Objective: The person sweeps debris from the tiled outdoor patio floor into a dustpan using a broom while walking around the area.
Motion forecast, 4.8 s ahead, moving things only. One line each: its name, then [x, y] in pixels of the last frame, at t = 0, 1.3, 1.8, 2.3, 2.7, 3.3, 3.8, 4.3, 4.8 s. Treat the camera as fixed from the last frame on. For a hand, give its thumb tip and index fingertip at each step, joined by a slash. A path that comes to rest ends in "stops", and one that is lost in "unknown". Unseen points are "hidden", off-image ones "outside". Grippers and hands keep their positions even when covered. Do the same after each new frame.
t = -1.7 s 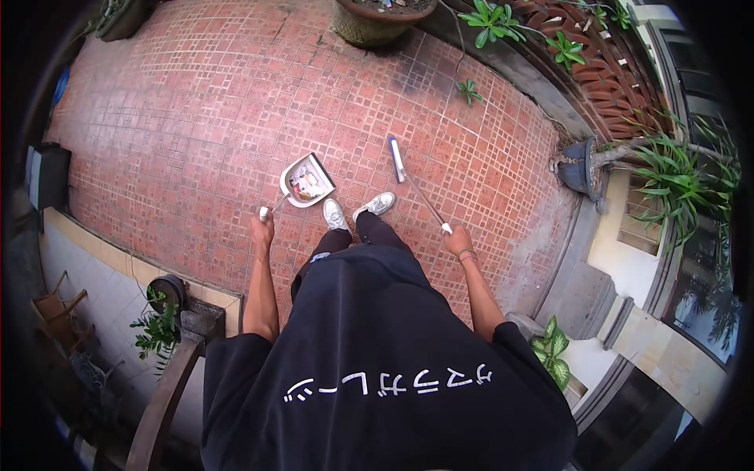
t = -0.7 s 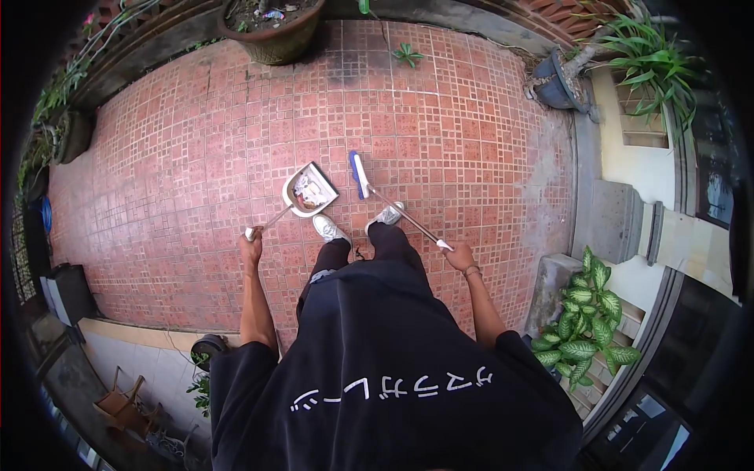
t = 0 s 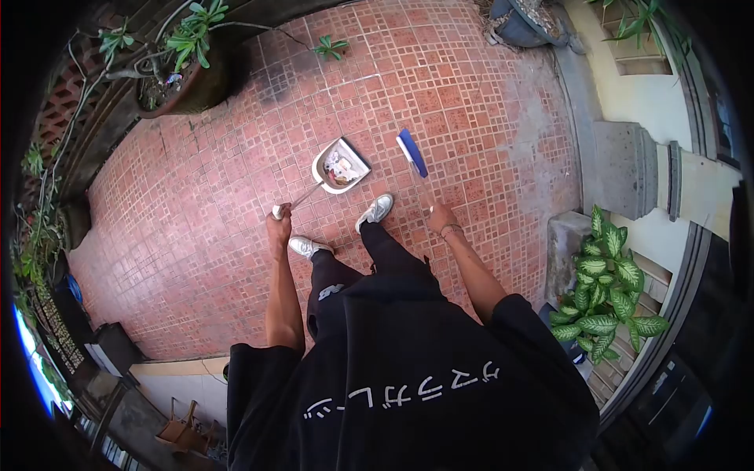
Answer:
white long-handled dustpan: [339, 167] [289, 148] [293, 147] [375, 106] [478, 72] [529, 93] [538, 91] [564, 101] [544, 125]
blue-bristled broom: [411, 154] [300, 132] [380, 127] [491, 216] [511, 235] [547, 210] [611, 190] [616, 172] [622, 110]
left hand: [287, 209]/[289, 207] [243, 181]/[244, 180] [238, 179]/[240, 189] [280, 169]/[288, 166] [383, 109]/[389, 110] [474, 75]/[470, 80] [503, 81]/[495, 87] [570, 138]/[552, 134] [547, 202]/[539, 199]
right hand: [434, 213]/[438, 210] [371, 185]/[376, 183] [436, 220]/[441, 221] [483, 269]/[483, 276] [511, 264]/[512, 269] [553, 257]/[554, 261] [604, 229]/[602, 233] [610, 194]/[608, 195] [627, 149]/[626, 149]

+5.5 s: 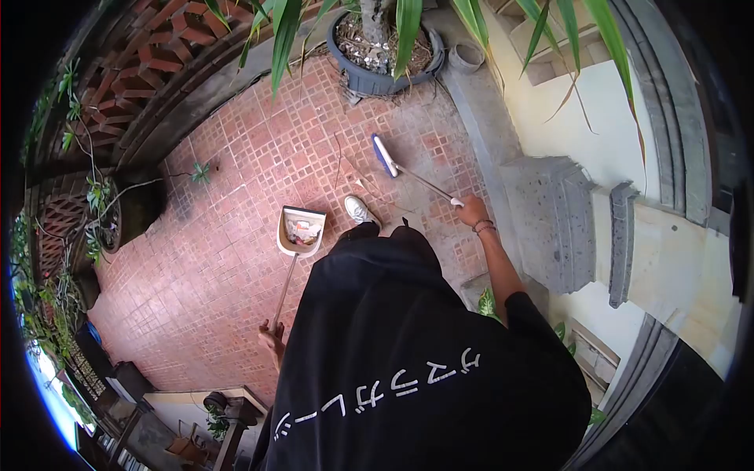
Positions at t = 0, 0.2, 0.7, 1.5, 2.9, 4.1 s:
white long-handled dustpan: [300, 232] [291, 216] [283, 210] [296, 220] [246, 311] [237, 320]
blue-bristled broom: [385, 157] [398, 130] [336, 142] [369, 176] [313, 256] [276, 288]
thin dry stem with pale tip: [366, 187] [366, 187] [366, 187] [365, 196] [367, 238] [313, 202]
thin curved dry twig: [339, 159] [339, 159] [325, 172] hidden hidden [264, 213]
left hand: [262, 330]/[267, 322] [254, 320]/[259, 314] [243, 311]/[248, 305] [238, 315]/[243, 310] [243, 388]/[246, 384] [239, 388]/[244, 388]
right hand: [454, 207]/[458, 203] [427, 189]/[431, 185] [414, 204]/[419, 204] [402, 238]/[408, 237] [374, 321]/[376, 326] [352, 316]/[358, 312]

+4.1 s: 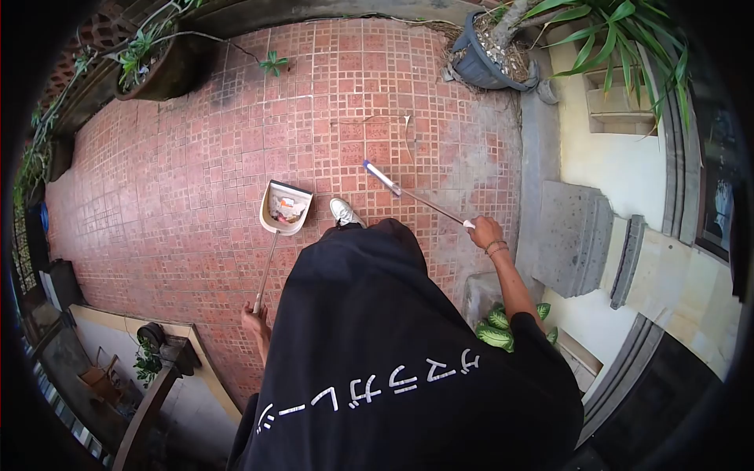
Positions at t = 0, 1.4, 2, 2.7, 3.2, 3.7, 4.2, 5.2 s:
white long-handled dustpan: [285, 208] [304, 159] [314, 121] [308, 119] [303, 128] [287, 136] [222, 176] [229, 226]
blue-bristled broom: [382, 178] [452, 142] [403, 86] [320, 98] [303, 108] [345, 105] [271, 153] [226, 163]
thin dry stem with pale tip: [408, 134] [408, 134] hidden hidden [358, 114] [344, 109] [329, 104] hidden
left hand: [244, 304]/[251, 306] [245, 216]/[254, 221] [270, 164]/[277, 171] [266, 151]/[271, 157] [266, 157]/[272, 167] [232, 208]/[244, 209] [206, 291]/[215, 284] [231, 341]/[236, 333]
right hand: [469, 227]/[474, 226] [463, 176]/[469, 177] [427, 111]/[433, 112] [381, 125]/[385, 128] [412, 132]/[415, 131] [436, 156]/[442, 153] [347, 121]/[353, 115] [291, 117]/[299, 110]

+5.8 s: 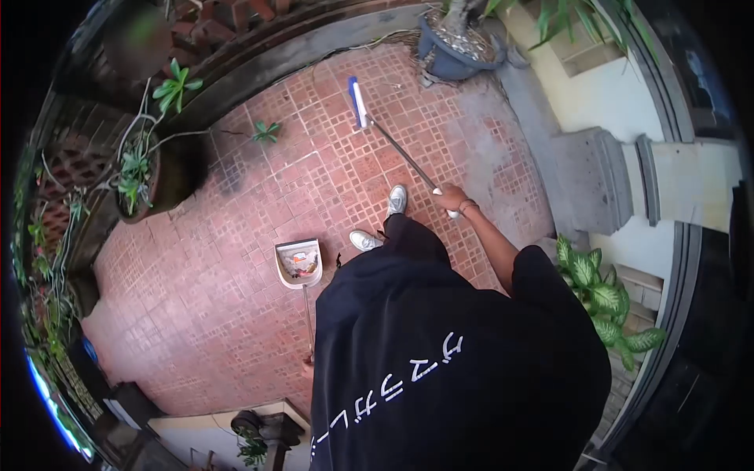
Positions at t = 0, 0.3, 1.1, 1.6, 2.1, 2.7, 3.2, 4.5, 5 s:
white long-handled dustpan: [299, 265] [319, 212] [487, 264] [528, 319] [539, 344] [539, 371] [518, 374] [507, 416] [494, 411]
blue-bristled broom: [358, 105] [452, 209] [451, 387] [447, 399] [492, 409] [524, 415] [535, 422] hidden [538, 382]
left hand: [285, 366]/[290, 357] [260, 309]/[268, 302] [412, 283]/[414, 279] [498, 304]/[494, 300] [534, 326]/[529, 323] [529, 371]/[525, 367] [499, 394]/[492, 389] [484, 458]/[482, 454] [473, 452]/[472, 448]
right hand: [435, 195]/[441, 199] [455, 280]/[458, 282] [426, 407]/[424, 405] [421, 415]/[415, 418] [459, 423]/[455, 425] [494, 439]/[491, 439] [524, 438]/[523, 439] [556, 400]/[556, 397] [554, 393]/[555, 391]

